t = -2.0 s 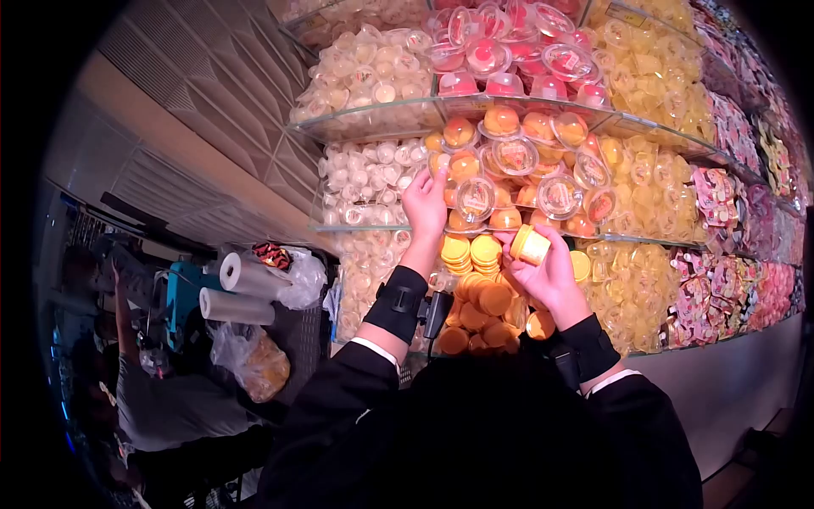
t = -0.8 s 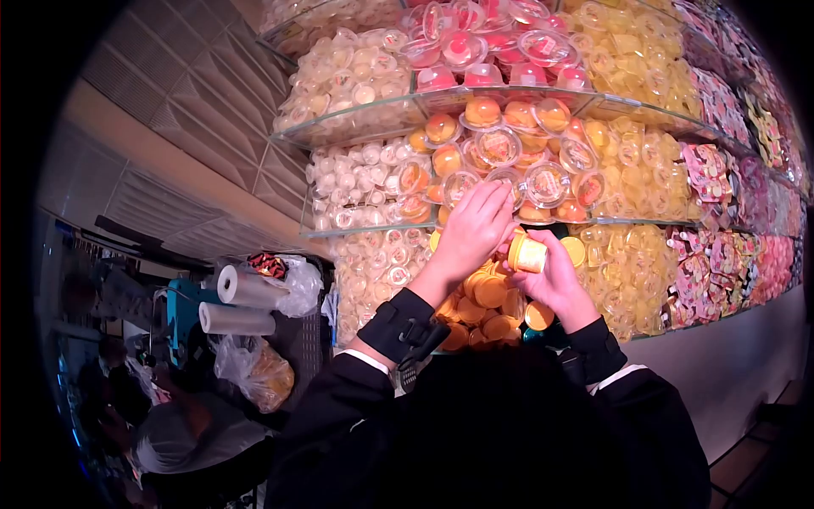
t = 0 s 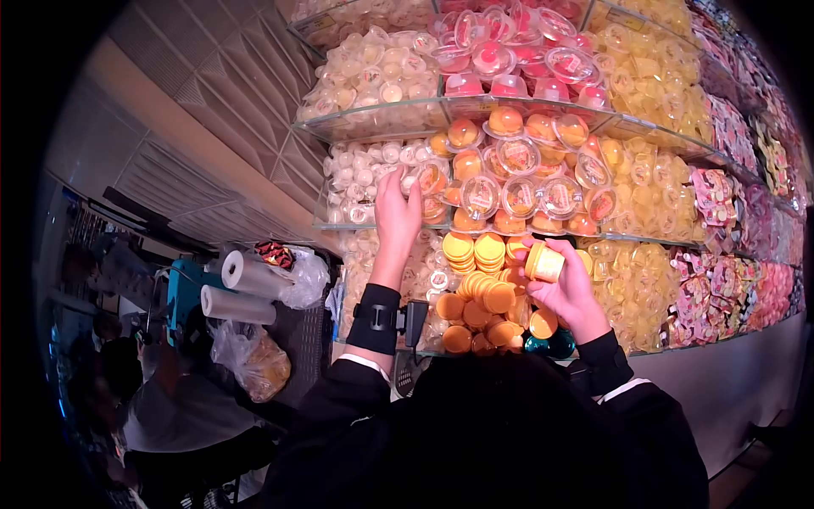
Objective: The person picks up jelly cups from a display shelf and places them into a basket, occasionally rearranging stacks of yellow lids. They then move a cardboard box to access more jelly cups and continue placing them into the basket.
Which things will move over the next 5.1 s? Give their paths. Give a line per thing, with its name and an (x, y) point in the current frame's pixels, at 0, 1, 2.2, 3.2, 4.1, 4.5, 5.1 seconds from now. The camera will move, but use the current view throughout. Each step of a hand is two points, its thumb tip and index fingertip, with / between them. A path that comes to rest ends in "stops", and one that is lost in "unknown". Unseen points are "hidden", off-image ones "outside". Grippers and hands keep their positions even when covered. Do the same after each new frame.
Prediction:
yellow pudding cup with orange lid: (544, 262) (559, 266) (580, 245) (534, 229) (533, 232) (532, 232) (537, 237)
clear orange jelly cup: (427, 179) (508, 121) (536, 138) (524, 157) (532, 170) stops
clear orange jelly cup: (463, 132) (463, 132) (463, 132) (463, 132) (461, 133) (438, 132) (542, 133)
left hand: (415, 176)/(403, 161) (507, 143)/(504, 118) (518, 127)/(516, 119) (532, 176)/(507, 137) (472, 134)/(444, 125) (445, 131)/(428, 125) (552, 147)/(536, 115)
right hand: (550, 238)/(527, 240) (567, 243)/(544, 244) (589, 212)/(567, 190) (540, 200)/(543, 167) (534, 204)/(553, 171) (538, 207)/(548, 172) (546, 209)/(564, 175)

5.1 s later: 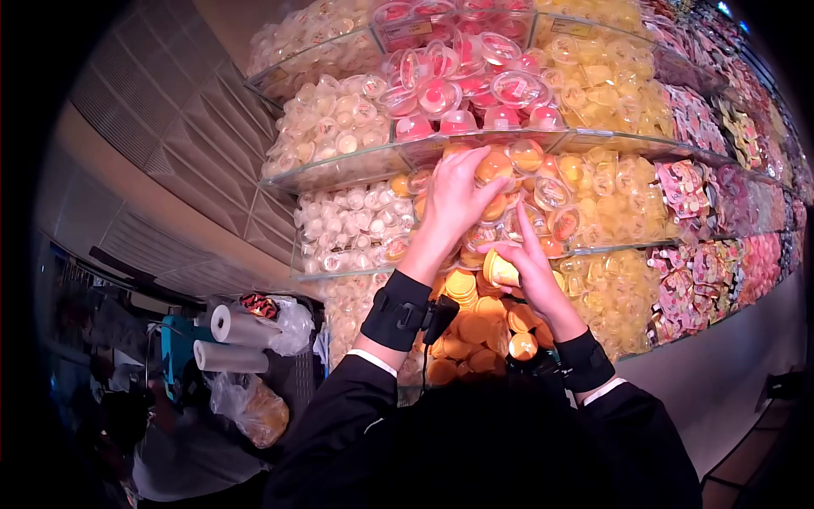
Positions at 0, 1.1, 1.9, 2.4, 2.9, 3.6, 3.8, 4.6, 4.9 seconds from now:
yellow pudding cup with orange lid: (500, 270) (493, 272) (503, 275) (512, 274) (503, 259) (518, 273) (518, 272) (511, 273) (511, 272)
clear yellow-orange jelly cup: (401, 185) (391, 183) (384, 172) (493, 148) stops
clear orange jelly cup: hidden hidden hidden hidden (398, 189) (414, 181) (417, 184) (403, 180) (403, 181)
left hand: (504, 179)/(485, 149) (401, 190)/(383, 171) (391, 175)/(369, 163) (513, 157)/(481, 134) (480, 153)/(455, 141) (422, 169)/(411, 166) (418, 170)/(415, 167) (414, 173)/(391, 169) (411, 175)/(396, 170)
right hand: (504, 242)/(521, 203) (492, 249)/(509, 205) (505, 249)/(523, 206) (515, 246)/(539, 204) (504, 234)/(524, 193) (520, 243)/(540, 200) (522, 245)/(543, 202) (513, 245)/(533, 205) (513, 245)/(532, 206)

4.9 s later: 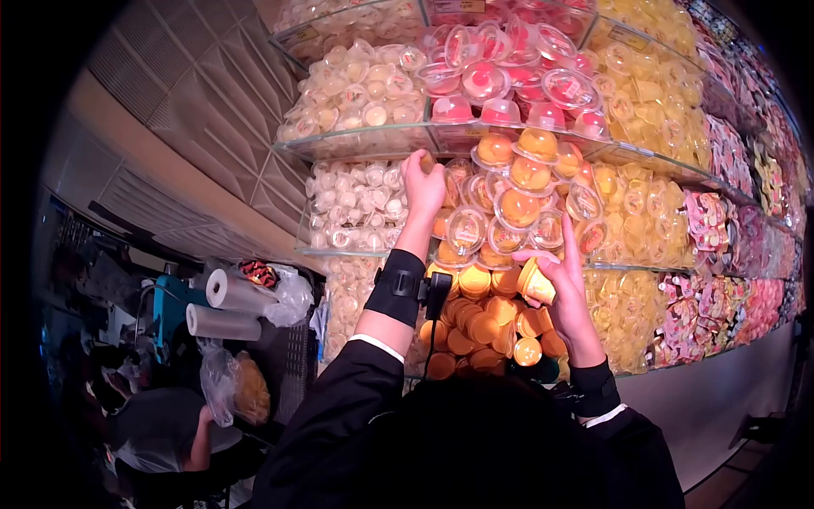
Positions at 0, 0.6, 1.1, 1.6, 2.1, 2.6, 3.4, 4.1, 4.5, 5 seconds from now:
yellow pudding cup with orange lid: (535, 281) (533, 282) (532, 285) (532, 285) (538, 283) (538, 287) (544, 292) (548, 299) stops
clear orange jelly cup: (430, 164) hidden hidden (453, 164) (447, 168) stops
clear orange jelly cup: hidden hidden hidden hidden hidden (406, 243) (384, 215) (427, 182) (441, 184) (428, 198)
left hand: (439, 159)/(423, 150) (447, 163)/(433, 154) (452, 152)/(447, 149) (452, 155)/(432, 161) (431, 155)/(437, 171) (420, 243)/(421, 227) (372, 185)/(390, 181) (441, 161)/(431, 165) (460, 179)/(449, 168) (419, 177)/(423, 168)
right hand: (544, 255)/(566, 215) (535, 252)/(544, 213) (533, 258)/(542, 216) (536, 256)/(553, 219) (542, 255)/(558, 219) (543, 259)/(559, 220) (554, 263)/(565, 224) (557, 273)/(574, 232) (559, 270)/(572, 232) (554, 271)/(566, 233)

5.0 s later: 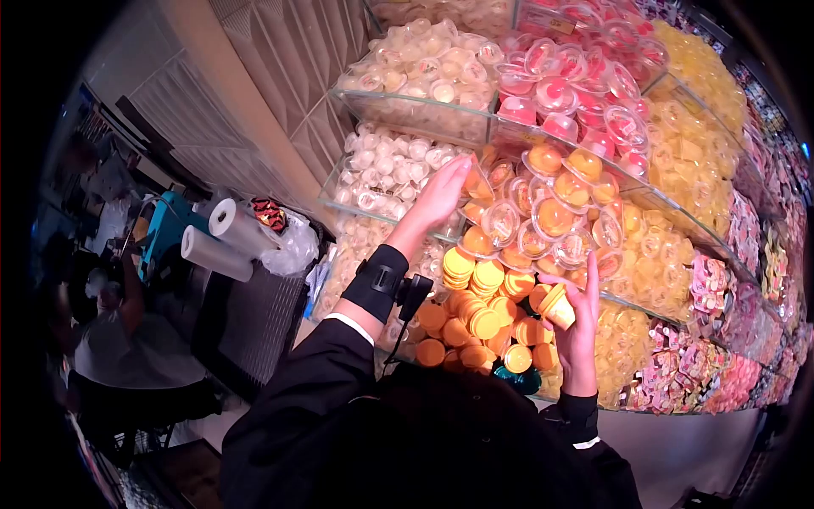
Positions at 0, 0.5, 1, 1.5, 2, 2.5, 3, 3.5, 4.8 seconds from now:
clear orange jelly cup: (477, 182) (487, 184) (493, 185) (498, 186) (499, 184) (500, 183) (491, 183) (488, 173) hidden
left hand: (469, 162)/(471, 156) (474, 174)/(472, 156) (476, 173)/(475, 160) (479, 172)/(478, 168) (481, 169)/(467, 174) (480, 156)/(471, 175) (472, 151)/(469, 167) (503, 177)/(472, 159) (503, 205)/(491, 179)
right hand: (576, 281)/(591, 252) (576, 284)/(592, 255) (567, 281)/(585, 252) (564, 288)/(577, 253) (557, 298)/(579, 256) (560, 291)/(580, 251) (554, 289)/(575, 251) (548, 290)/(568, 253) (510, 288)/(530, 248)

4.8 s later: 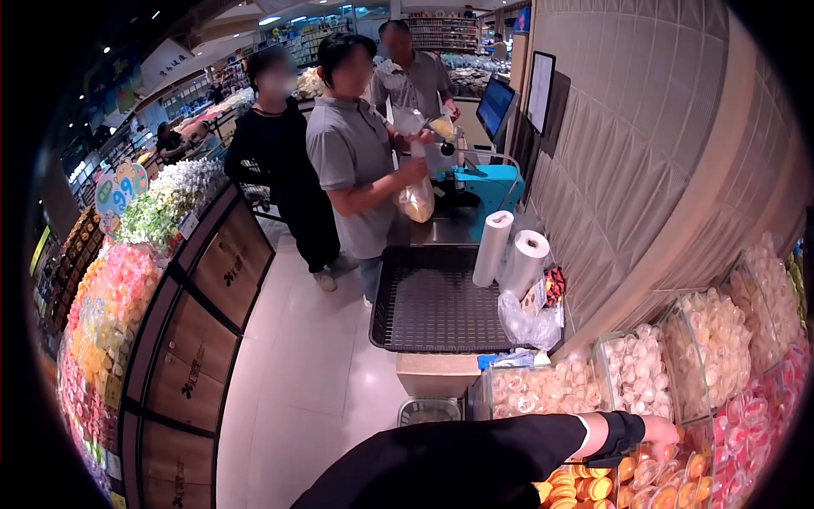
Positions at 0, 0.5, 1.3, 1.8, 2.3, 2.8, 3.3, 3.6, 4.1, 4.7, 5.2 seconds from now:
left hand: (655, 465)/(666, 444) (666, 460)/(664, 445) (676, 428)/(662, 426) (665, 447)/(668, 423) (655, 458)/(662, 428) (670, 448)/(659, 428) (669, 447)/(666, 420) (672, 452)/(672, 432) (666, 457)/(673, 431) (675, 433)/(670, 430) (580, 363)/(585, 357)
right hand: (628, 507)/(648, 499) outside/(646, 504) outside/(641, 508) outside/(641, 507) outside/(641, 508) (626, 506)/(651, 491) outside/(640, 508) outside outside outside outside

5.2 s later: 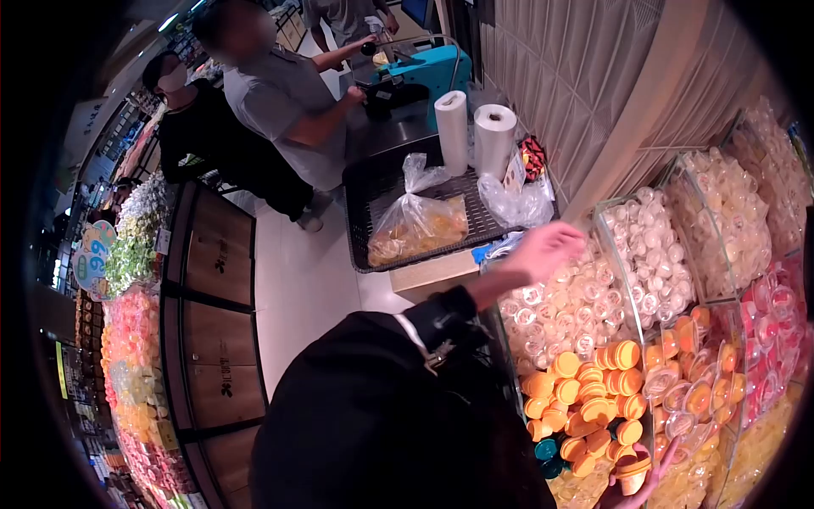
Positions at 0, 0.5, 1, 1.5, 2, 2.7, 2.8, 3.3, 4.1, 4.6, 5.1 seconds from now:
yellow pudding cup with orange lid: (632, 473) (508, 456) (358, 358) (307, 298) (282, 328) (277, 326) (276, 320) (290, 308) (396, 364) (451, 403) (541, 382)
clear plastic bag of jelly cups: (417, 225) (417, 225) (417, 225) (417, 225) (432, 220) (473, 190) (459, 188) (465, 192) stops
left hand: (577, 243)/(582, 235) (399, 241)/(399, 249) (357, 322)/(374, 332) (316, 279)/(323, 285) (287, 312)/(292, 316) (279, 309)/(284, 312) (279, 304)/(284, 308) (290, 290)/(299, 294) (386, 378)/(420, 345) (437, 414)/(468, 390) (534, 394)/(555, 368)
right hand: (644, 465)/(678, 441) (541, 440)/(551, 410) (374, 342)/(384, 328) (348, 235)/(390, 217) (462, 164)/(472, 173) (498, 156)/(507, 160) (475, 155)/(486, 158) (330, 297)/(343, 294) (430, 369)/(402, 340) (456, 407)/(461, 396) (525, 417)/(532, 414)

